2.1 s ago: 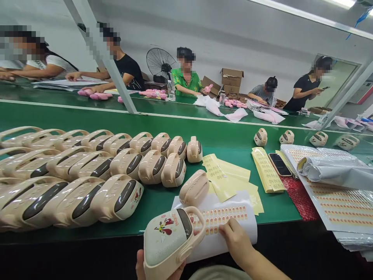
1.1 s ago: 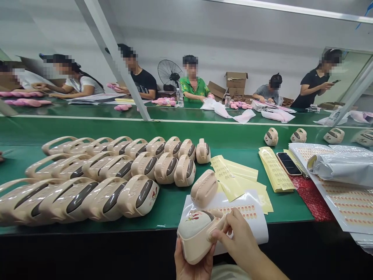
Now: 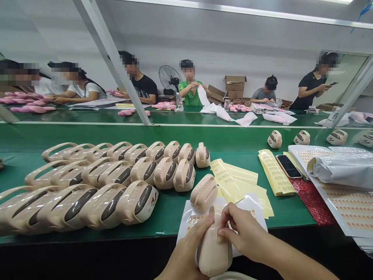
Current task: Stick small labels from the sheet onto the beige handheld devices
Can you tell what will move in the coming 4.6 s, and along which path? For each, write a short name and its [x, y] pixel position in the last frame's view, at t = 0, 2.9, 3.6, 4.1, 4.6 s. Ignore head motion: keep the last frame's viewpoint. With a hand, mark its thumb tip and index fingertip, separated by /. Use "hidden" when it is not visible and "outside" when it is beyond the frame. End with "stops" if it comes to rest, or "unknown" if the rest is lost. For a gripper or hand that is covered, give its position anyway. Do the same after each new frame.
beige handheld device: [214, 245] [247, 141] stops
beige handheld device: [137, 202] [183, 251] [188, 247] [191, 245] [202, 255]
left hand: [214, 269]/[213, 220] [149, 264]/[166, 242] [170, 254]/[177, 233] [165, 253]/[179, 233] outside/[200, 225]
right hand: [222, 232]/[220, 229] [223, 232]/[223, 238] [209, 239]/[213, 246] [207, 236]/[218, 237] [208, 239]/[209, 221]

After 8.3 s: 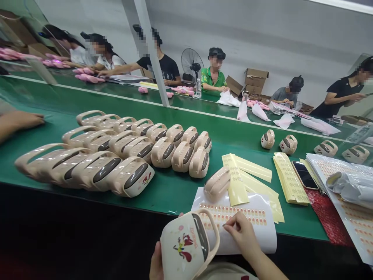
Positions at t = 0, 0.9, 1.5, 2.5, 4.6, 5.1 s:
beige handheld device: [186, 245] [211, 231] [210, 230] [223, 246] [263, 138] [263, 138]
beige handheld device: [199, 163] [199, 163] [199, 163] [199, 163] [197, 163] [185, 194]
left hand: [166, 239]/[182, 225] [196, 227]/[205, 214] [197, 227]/[201, 215] [222, 277]/[221, 221] unknown
right hand: [225, 224]/[227, 228] [227, 235]/[226, 243] [226, 230]/[229, 240] [229, 234]/[236, 217] [206, 154]/[198, 151] [191, 163]/[196, 166]

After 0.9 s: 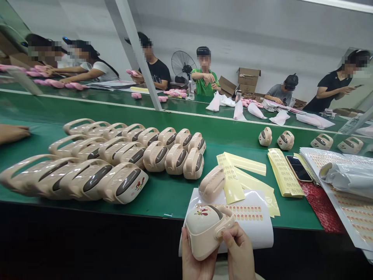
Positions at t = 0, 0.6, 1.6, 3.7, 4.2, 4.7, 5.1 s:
beige handheld device: [206, 230] [205, 230] [218, 242] [256, 135] stops
beige handheld device: [194, 164] [194, 164] [194, 164] [190, 165] [175, 196] [150, 226] [162, 225]
left hand: [191, 228]/[200, 214] [192, 228]/[196, 215] [219, 274]/[215, 220] unknown
right hand: [223, 233]/[222, 241] [221, 228]/[225, 237] [222, 231]/[230, 214] [199, 155]/[191, 152] [181, 164]/[186, 167] unknown

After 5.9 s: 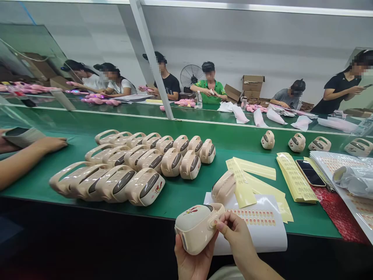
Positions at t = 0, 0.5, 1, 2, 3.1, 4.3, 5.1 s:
beige handheld device: [198, 228] [199, 229] [197, 229] [200, 228] [203, 225] [226, 240] [231, 227]
left hand: [177, 232]/[192, 213] [180, 235]/[191, 215] [177, 239]/[184, 215] [181, 238]/[189, 214] [181, 232]/[200, 212] [225, 260]/[224, 212] [229, 257]/[224, 213]
right hand: [213, 221]/[219, 227] [214, 227]/[222, 222] [215, 224]/[219, 224] [218, 224]/[221, 227] [225, 221]/[219, 208] [231, 231]/[225, 221] [229, 222]/[223, 202]

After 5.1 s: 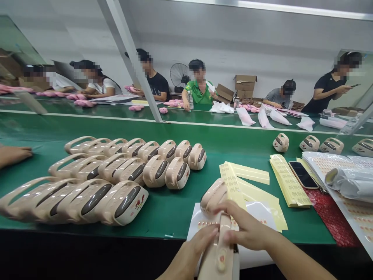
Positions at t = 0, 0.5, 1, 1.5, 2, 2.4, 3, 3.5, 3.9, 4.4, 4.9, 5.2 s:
beige handheld device: [219, 253] [237, 139] [247, 141] [273, 144] stops
beige handheld device: [177, 173] [177, 173] [174, 180] [173, 225] [136, 266] [153, 254] [168, 257] [169, 256] [174, 253] [197, 272] [198, 269] [199, 270]
left hand: outside/[213, 232] [173, 184]/[166, 170] [172, 182]/[171, 183] [136, 242]/[168, 211] outside/[111, 249] [114, 278]/[135, 239] [144, 269]/[155, 248] [142, 271]/[157, 242] [145, 267]/[162, 240] outside/[202, 238] outside/[206, 236] outside/[206, 240]
right hand: [217, 244]/[211, 219] [245, 132]/[244, 136] [244, 140]/[248, 131] [166, 253]/[171, 195] [211, 242]/[206, 235] [212, 239]/[207, 243] [188, 246]/[196, 250] [189, 246]/[198, 247] [197, 240]/[207, 240] [203, 256]/[205, 238] [211, 259]/[204, 256] [211, 261]/[206, 259]

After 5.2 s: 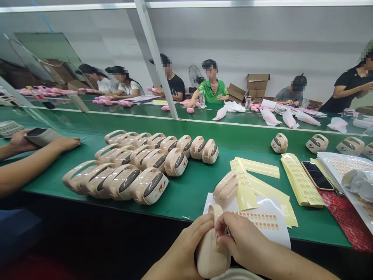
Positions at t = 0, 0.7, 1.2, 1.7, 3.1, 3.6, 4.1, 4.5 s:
beige handheld device: [213, 245] [214, 245] [213, 241] [211, 241] [258, 140] [263, 141] stops
beige handheld device: [149, 186] [149, 186] [149, 186] [149, 186] [149, 186] [177, 217] [163, 237] [159, 238]
left hand: [209, 279]/[219, 223] [206, 278]/[217, 221] [202, 275]/[215, 215] [202, 274]/[214, 216] unknown
right hand: [223, 241]/[218, 238] [224, 237]/[218, 234] [222, 232]/[215, 221] [220, 232]/[213, 225] [257, 130]/[258, 128] [199, 218]/[182, 203] [206, 231]/[203, 216] [215, 229]/[207, 226]

